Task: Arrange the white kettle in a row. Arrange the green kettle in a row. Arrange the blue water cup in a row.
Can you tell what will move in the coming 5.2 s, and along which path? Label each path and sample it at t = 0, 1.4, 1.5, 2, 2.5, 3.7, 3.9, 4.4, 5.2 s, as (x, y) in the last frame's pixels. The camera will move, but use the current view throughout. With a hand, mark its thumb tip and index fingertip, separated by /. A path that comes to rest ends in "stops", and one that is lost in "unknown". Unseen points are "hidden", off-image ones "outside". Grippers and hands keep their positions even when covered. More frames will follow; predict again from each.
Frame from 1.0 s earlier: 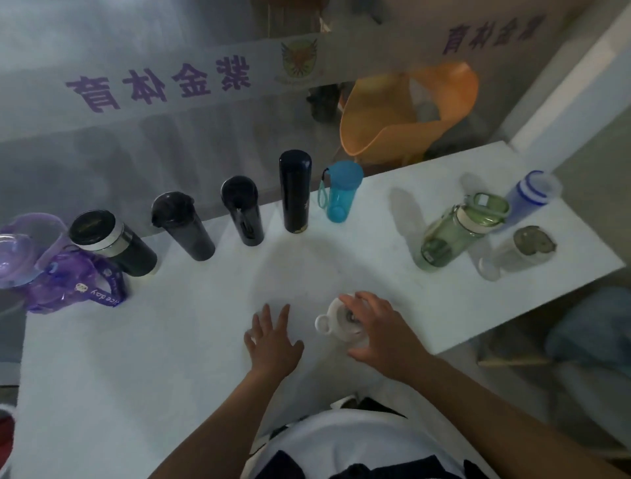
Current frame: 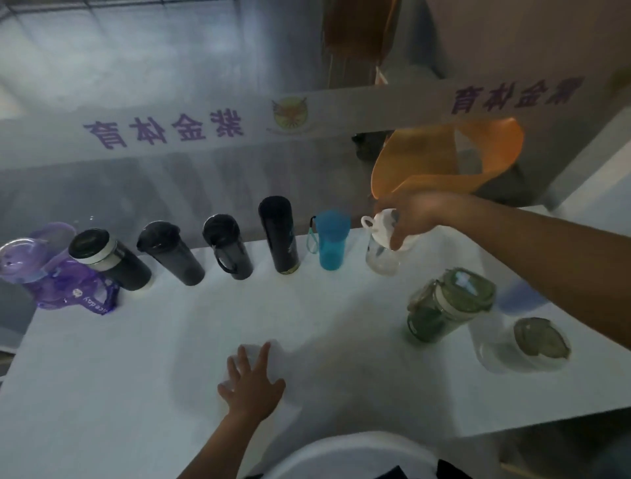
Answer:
green water bottle with strap: (447, 306) (447, 306) (447, 306) (439, 303) (447, 232) (442, 215) stops
pale blue tumbler with dark blue rim: (521, 296) (521, 296) (521, 296) (521, 296) (521, 296) (521, 296) (545, 279) (519, 243) (484, 221)
left hand: (283, 376)/(264, 340) (319, 358)/(299, 326) (328, 358)/(310, 326) (356, 369)/(342, 330) (364, 369)/(346, 333) (402, 347)/(382, 313) (404, 344)/(386, 309) (404, 347)/(389, 309) (406, 355)/(390, 316)
right hand: (392, 249)/(375, 213) (400, 230)/(405, 207) (425, 249)/(430, 224) (438, 304)/(447, 260) (453, 229)/(446, 192) (532, 250)/(527, 218) (552, 295)/(547, 252) (524, 244)/(525, 213) (488, 220)/(485, 190)

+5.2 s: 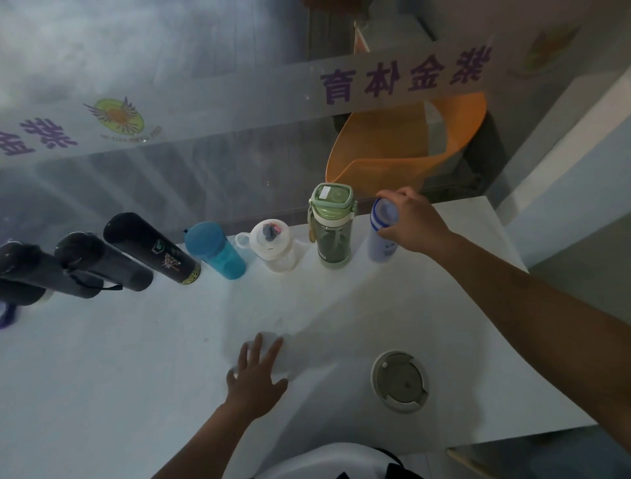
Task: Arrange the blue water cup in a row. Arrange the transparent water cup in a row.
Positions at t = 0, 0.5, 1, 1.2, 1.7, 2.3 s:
transparent cup with gray-green lid: (398, 380) (398, 380) (396, 375) (419, 349) (453, 229) (449, 228)
left hand: (287, 378)/(279, 335) (298, 367)/(288, 327) (319, 364)/(313, 323) (316, 367)/(312, 324) (311, 371)/(312, 327) (313, 373)/(312, 329)
right hand: (379, 232)/(380, 195) (400, 260)/(421, 227) (383, 404)/(395, 349) (406, 373)/(427, 320) (442, 239)/(469, 201) (438, 231)/(464, 195)

